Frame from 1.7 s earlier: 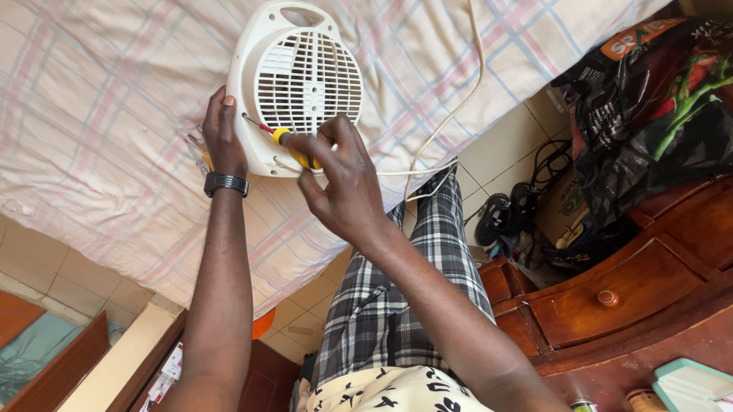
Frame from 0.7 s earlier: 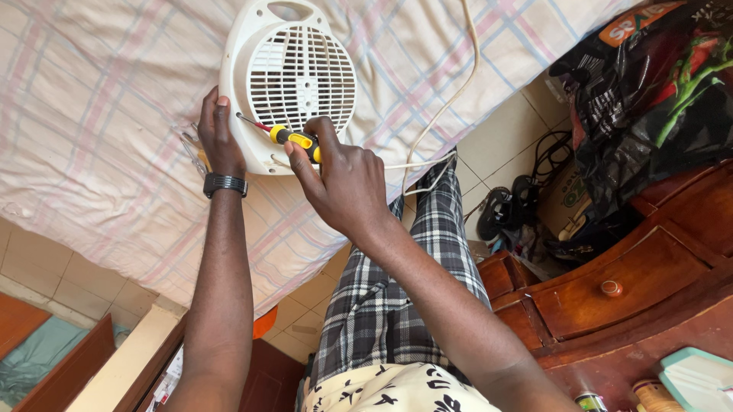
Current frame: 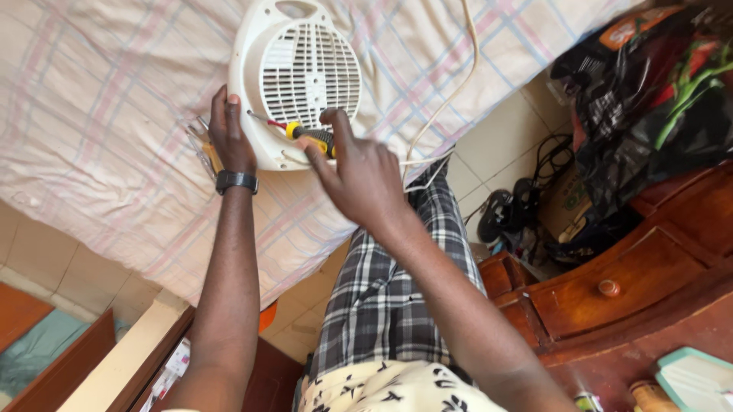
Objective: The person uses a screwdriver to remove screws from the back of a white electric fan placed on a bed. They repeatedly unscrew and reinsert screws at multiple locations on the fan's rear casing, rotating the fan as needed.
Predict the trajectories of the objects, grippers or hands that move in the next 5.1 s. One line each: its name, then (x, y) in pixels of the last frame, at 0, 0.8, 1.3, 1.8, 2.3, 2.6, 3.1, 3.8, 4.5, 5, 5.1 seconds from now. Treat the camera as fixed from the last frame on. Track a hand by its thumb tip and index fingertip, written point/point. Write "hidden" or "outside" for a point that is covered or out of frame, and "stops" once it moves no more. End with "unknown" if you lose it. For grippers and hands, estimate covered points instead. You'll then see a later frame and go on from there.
white electric fan: (295, 82) (298, 79) (296, 82) (280, 84) (282, 87) (285, 88) (309, 87) (318, 77) (275, 72) (282, 66) (285, 66)
yellow and black screwdriver with red shaft: (293, 130) (319, 119) (322, 120) (307, 131) (283, 134) (282, 137) (370, 106) (399, 106) (300, 102) (319, 116) (327, 115)
left hand: (230, 92)/(234, 81) (233, 102)/(231, 84) (231, 105)/(229, 87) (209, 105)/(218, 85) (215, 111)/(222, 90) (220, 112)/(225, 91) (265, 116)/(250, 85) (303, 92)/(264, 64) (221, 65)/(213, 18) (249, 66)/(225, 22) (248, 68)/(230, 24)
right hand: (308, 147)/(324, 115) (359, 140)/(347, 109) (340, 128)/(343, 111) (327, 144)/(327, 129) (294, 151)/(293, 131) (305, 161)/(291, 149) (396, 105)/(401, 95) (435, 99)/(425, 94) (325, 104)/(322, 83) (340, 126)/(343, 94) (375, 99)/(359, 87)

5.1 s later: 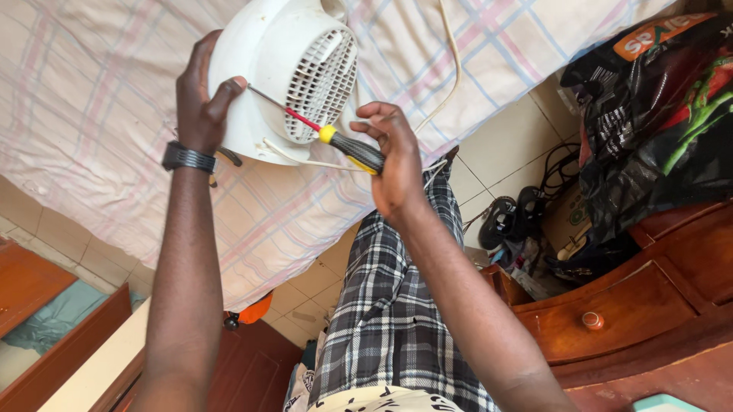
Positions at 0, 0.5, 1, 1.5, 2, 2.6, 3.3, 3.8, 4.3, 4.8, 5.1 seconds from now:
white electric fan: (284, 78) (291, 80) (305, 76) (405, 86) (409, 88) (353, 99) (269, 108) (264, 109) (271, 108) (280, 106) (297, 102)
yellow and black screwdriver with red shaft: (325, 133) (362, 154) (401, 46) (401, 46) (401, 46) (401, 46) (393, 61) (310, 140) (272, 168) (296, 153) (343, 147)
left hand: (245, 80)/(228, 30) (250, 81)/(230, 41) (274, 78)/(250, 45) (478, 150)/(441, 81) (500, 128)/(478, 48) (361, 157)/(303, 83) (196, 139)/(196, 106) (190, 128)/(201, 104) (199, 126)/(205, 103) (216, 120)/(207, 94) (273, 127)/(233, 99)
right hand: (376, 121)/(360, 106) (382, 167)/(374, 149) (377, 69)/(374, 36) (498, 64)/(464, 43) (497, 67)/(465, 45) (362, 97)/(392, 52) (388, 94)/(406, 60) (326, 161)/(331, 140) (285, 190)/(288, 168) (310, 164)/(320, 150) (368, 161)/(350, 143)

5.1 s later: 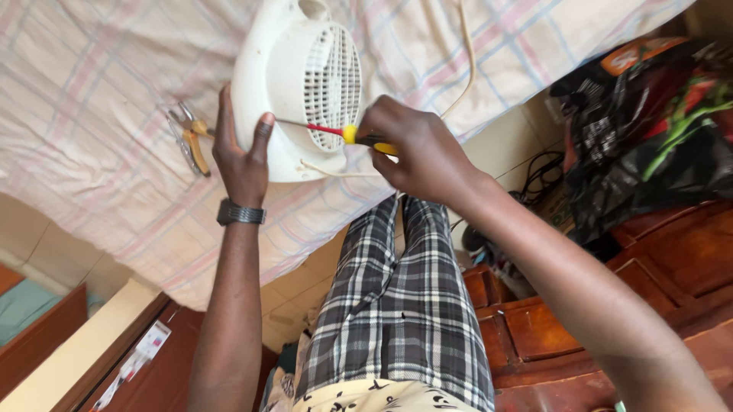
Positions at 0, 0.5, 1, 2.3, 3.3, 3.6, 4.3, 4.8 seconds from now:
white electric fan: (295, 89) (305, 93) (306, 98) (291, 104) (290, 106) (287, 104) (277, 108) (282, 109)
yellow and black screwdriver with red shaft: (348, 134) (359, 127) (363, 138) (289, 146) (273, 152) (261, 147) (227, 165) (256, 138)
left hand: (271, 112)/(228, 81) (290, 114)/(248, 82) (269, 122)/(246, 84) (265, 127)/(231, 101) (262, 129)/(226, 98) (250, 131)/(224, 99) (217, 127)/(213, 107) (234, 128)/(214, 105)
right hand: (370, 150)/(355, 131) (385, 142)/(365, 123) (374, 143)/(358, 126) (312, 147)/(307, 134) (295, 166)/(286, 153) (275, 161)/(272, 141) (245, 187)/(230, 163) (270, 151)/(267, 131)

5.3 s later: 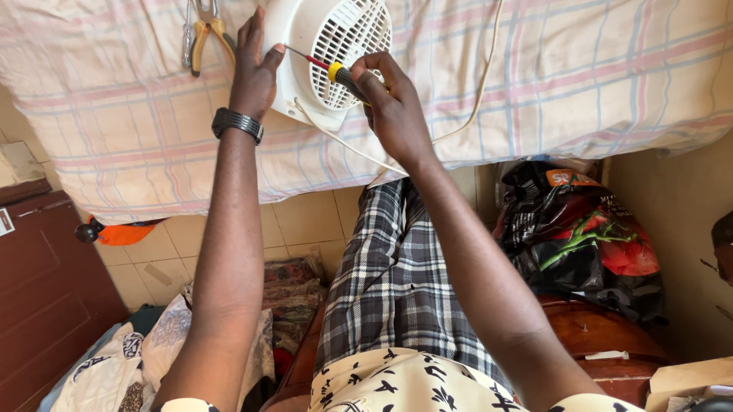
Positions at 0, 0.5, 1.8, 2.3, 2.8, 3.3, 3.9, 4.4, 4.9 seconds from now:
yellow and black screwdriver with red shaft: (334, 71) (340, 83) (369, 89) (367, 77) (367, 81) (369, 77) (358, 96) (358, 77) (377, 75)
left hand: (279, 47)/(258, 6) (287, 42)/(264, 6) (303, 53)/(272, 15) (302, 53)/(271, 18) (298, 52)/(267, 16) (299, 55)/(270, 19) (294, 55)/(266, 21) (303, 52)/(270, 25) (305, 55)/(274, 23)
right hand: (355, 74)/(354, 75) (361, 89)/(365, 72) (400, 78)/(383, 81) (401, 63)/(391, 38) (374, 91)/(366, 53) (385, 77)/(375, 66) (384, 57)/(371, 76) (378, 95)/(381, 79) (395, 65)/(382, 63)

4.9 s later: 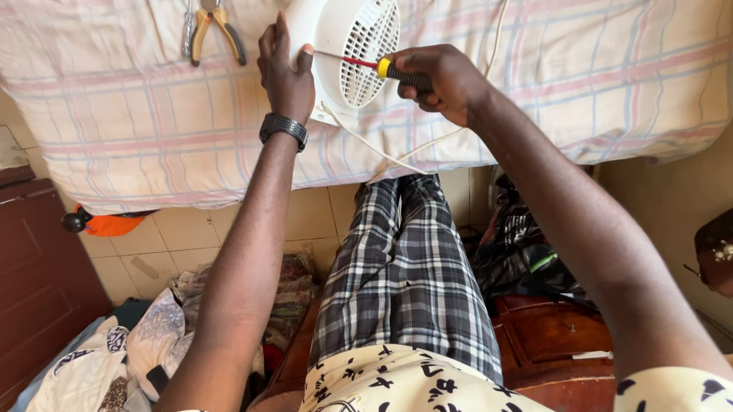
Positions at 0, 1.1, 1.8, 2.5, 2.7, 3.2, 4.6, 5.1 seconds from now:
white electric fan: (341, 50) (344, 53) (368, 64) (366, 64) (327, 59) (304, 57) (330, 53) (332, 54)
yellow and black screwdriver with red shaft: (384, 68) (391, 78) (438, 76) (438, 76) (433, 70) (436, 80) (380, 140) (386, 149)
left hand: (311, 44)/(280, 9) (316, 51)/(284, 14) (328, 51)/(327, 34) (316, 46)/(321, 47) (255, 31)/(260, 75) (242, 67)/(248, 54) (289, 60)/(261, 38) (296, 67)/(266, 46)
right hand: (404, 57)/(389, 55) (403, 80)/(393, 65) (399, 64)/(432, 31) (379, 61)/(420, 29) (399, 88)/(427, 71) (436, 93)/(443, 87) (395, 155)/(397, 142) (402, 160)/(402, 149)

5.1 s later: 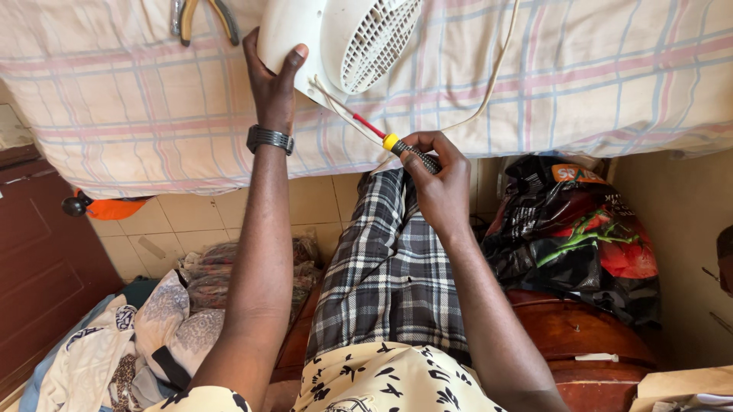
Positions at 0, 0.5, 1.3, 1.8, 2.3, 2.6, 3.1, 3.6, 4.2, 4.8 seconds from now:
white electric fan: (337, 37) (340, 36) (345, 38) (348, 40) stops
yellow and black screwdriver with red shaft: (391, 142) (390, 144) (372, 128) (380, 125) (380, 123) (380, 123) (376, 126) (386, 126) stops
left hand: (298, 51)/(267, 26) (305, 52)/(270, 27) (315, 47)/(280, 32) (333, 47)/(286, 35) (332, 45)/(287, 33) (332, 45)/(286, 33) (331, 43)/(287, 33) (338, 46)/(292, 36) stops
right hand: (407, 154)/(407, 142) (408, 156)/(406, 147) (380, 141)/(382, 120) (387, 129)/(374, 118) (383, 133)/(380, 114) (380, 132)/(377, 109) (374, 134)/(371, 101) (387, 137)/(389, 117) (389, 143)/(383, 125) (406, 129)/(387, 127)

